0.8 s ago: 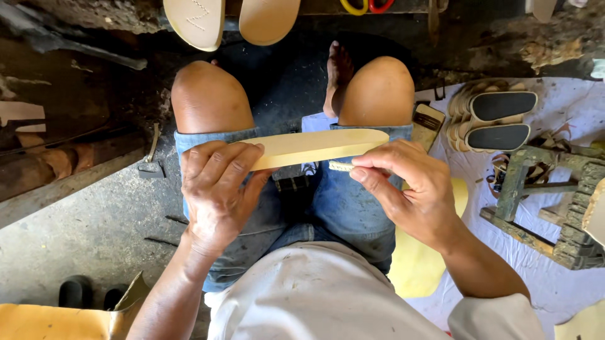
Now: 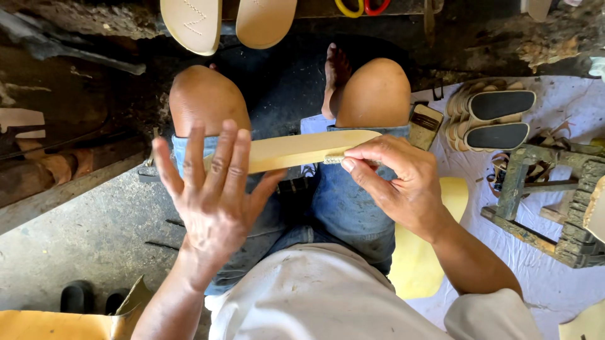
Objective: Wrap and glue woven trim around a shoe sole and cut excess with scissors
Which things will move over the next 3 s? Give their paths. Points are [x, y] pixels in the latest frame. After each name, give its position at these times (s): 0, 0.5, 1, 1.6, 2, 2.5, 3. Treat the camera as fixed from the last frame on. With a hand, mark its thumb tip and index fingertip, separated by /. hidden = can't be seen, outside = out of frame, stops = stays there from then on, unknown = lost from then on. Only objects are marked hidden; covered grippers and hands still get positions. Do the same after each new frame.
pale yellow shoe sole: [288, 151] [291, 153] [295, 153] [290, 157] [284, 167] [269, 168] [267, 170]
woven jute trim strip: [338, 160] [340, 161] [339, 160] [355, 154] [353, 182] [329, 175] [327, 178]
left hand: [285, 170]/[254, 136] [327, 162]/[326, 144] [330, 156]/[325, 146] [319, 152]/[320, 127] [296, 181]/[304, 177] [278, 179]/[294, 186] [301, 192]/[298, 153]
right hand: [346, 162]/[347, 159] [344, 162]/[347, 161] [341, 159]/[347, 162] [340, 157]/[348, 146] [359, 192]/[377, 185] [345, 177]/[368, 179] [345, 180]/[364, 183]

